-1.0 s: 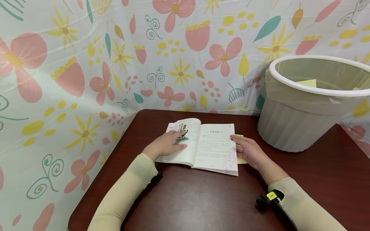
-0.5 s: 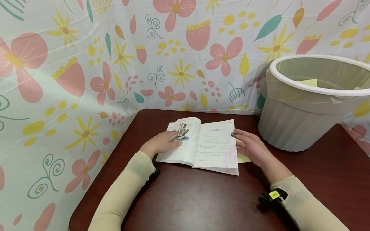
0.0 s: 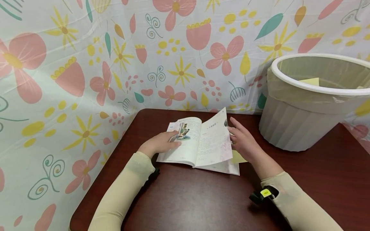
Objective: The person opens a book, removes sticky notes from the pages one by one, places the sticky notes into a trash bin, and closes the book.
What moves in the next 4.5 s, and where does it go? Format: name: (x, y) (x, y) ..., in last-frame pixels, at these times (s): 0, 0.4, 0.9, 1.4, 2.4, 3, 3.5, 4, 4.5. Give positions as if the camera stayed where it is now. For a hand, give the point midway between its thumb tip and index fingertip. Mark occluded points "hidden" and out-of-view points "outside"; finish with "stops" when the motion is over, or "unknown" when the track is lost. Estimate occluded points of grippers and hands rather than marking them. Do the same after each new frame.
right hand: (236, 122) (219, 119) (200, 133) (196, 145) (193, 158) (195, 158) (197, 156) (200, 152) (217, 141)

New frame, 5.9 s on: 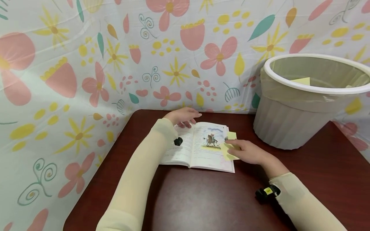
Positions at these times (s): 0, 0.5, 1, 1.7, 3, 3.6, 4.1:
left hand: (206, 114) (219, 110) (226, 126) (228, 137) stops
right hand: (232, 146) (236, 145) (238, 145) (241, 144) (239, 148) (236, 152) (234, 155)

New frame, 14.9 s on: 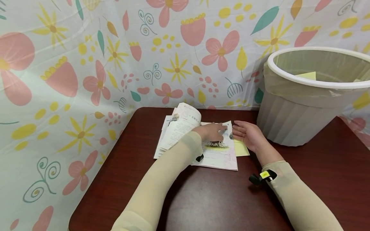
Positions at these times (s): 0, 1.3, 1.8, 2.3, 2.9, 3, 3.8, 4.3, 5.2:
left hand: (232, 133) (223, 123) (213, 137) (200, 137) (193, 134) (193, 134) (191, 135) (187, 136) (181, 135)
right hand: (243, 121) (234, 127) (234, 127) (234, 128) (234, 126) (235, 126) (240, 122) (238, 117) (220, 122)

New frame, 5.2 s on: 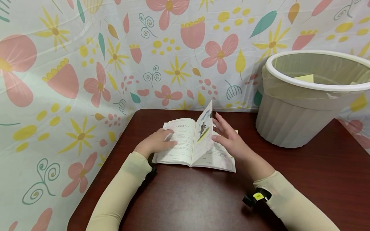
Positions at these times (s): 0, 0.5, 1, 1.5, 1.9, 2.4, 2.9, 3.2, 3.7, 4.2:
left hand: (181, 137) (179, 137) (183, 139) (181, 140) (176, 140) (174, 139) (173, 135) (175, 132) (187, 131) (214, 128)
right hand: (220, 124) (210, 132) (202, 141) (197, 147) (195, 150) (195, 155) (205, 151) (216, 143) (229, 137) (237, 134)

